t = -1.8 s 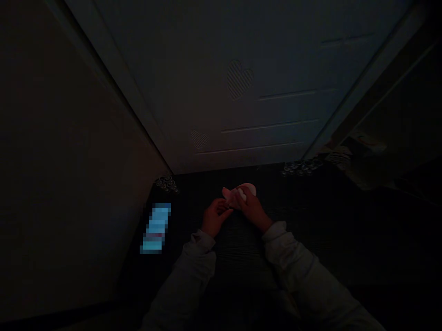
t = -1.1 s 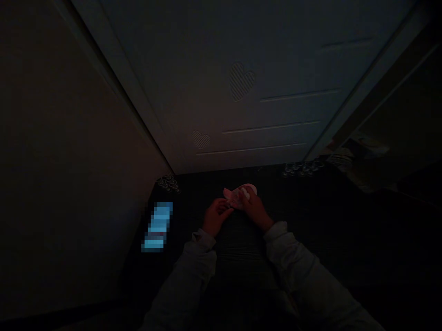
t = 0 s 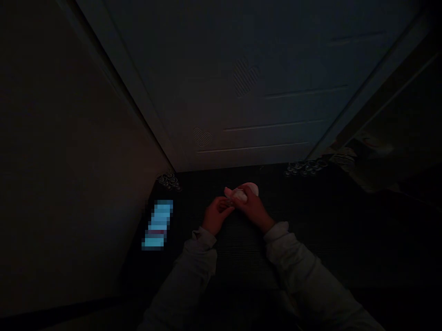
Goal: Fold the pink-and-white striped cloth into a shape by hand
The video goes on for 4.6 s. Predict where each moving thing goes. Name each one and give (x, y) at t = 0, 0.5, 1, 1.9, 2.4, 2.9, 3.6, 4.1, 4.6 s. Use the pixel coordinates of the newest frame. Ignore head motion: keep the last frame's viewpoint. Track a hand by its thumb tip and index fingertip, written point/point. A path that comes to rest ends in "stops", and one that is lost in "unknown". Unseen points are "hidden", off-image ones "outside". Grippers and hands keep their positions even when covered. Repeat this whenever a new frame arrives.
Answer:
right hand: (234, 199)/(237, 189) (241, 192)/(240, 188) (242, 191)/(239, 189) (242, 191)/(239, 190) (234, 198)/(236, 191) (240, 193)/(239, 191) (241, 192)/(239, 190) (234, 198)/(235, 192) (239, 194)/(238, 190)

